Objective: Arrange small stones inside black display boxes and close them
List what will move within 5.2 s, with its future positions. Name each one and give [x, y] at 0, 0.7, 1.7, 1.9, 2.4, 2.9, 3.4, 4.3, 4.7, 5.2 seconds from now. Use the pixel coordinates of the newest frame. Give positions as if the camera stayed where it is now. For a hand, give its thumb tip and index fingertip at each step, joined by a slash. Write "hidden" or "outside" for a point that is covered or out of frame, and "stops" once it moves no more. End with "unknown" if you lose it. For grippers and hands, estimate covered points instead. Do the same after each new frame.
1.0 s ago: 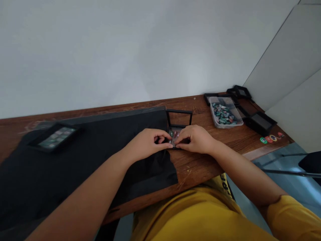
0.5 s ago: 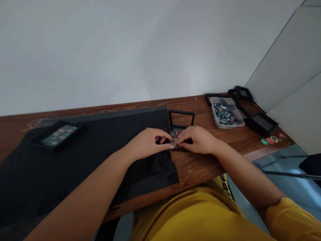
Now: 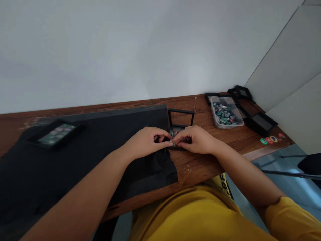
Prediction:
small green stone: hidden hidden hidden [227, 108] [180, 127] [179, 137] [179, 141] [179, 144] [176, 144] hidden
left hand: [172, 143]/[170, 141] [173, 142]/[171, 139] [171, 141]/[170, 139] [170, 141]/[171, 138] [172, 136]/[175, 122] [178, 141]/[182, 133] [181, 144]/[183, 135] [185, 148]/[188, 137] [182, 144]/[186, 133] [182, 144]/[183, 140]
right hand: [179, 144]/[172, 145] [207, 109]/[203, 111] [226, 111]/[228, 111] [225, 108]/[228, 110] [177, 135]/[179, 133] [177, 146]/[178, 144] [180, 146]/[179, 145] [179, 146]/[177, 148] [178, 147]/[177, 150] [186, 122]/[187, 125]

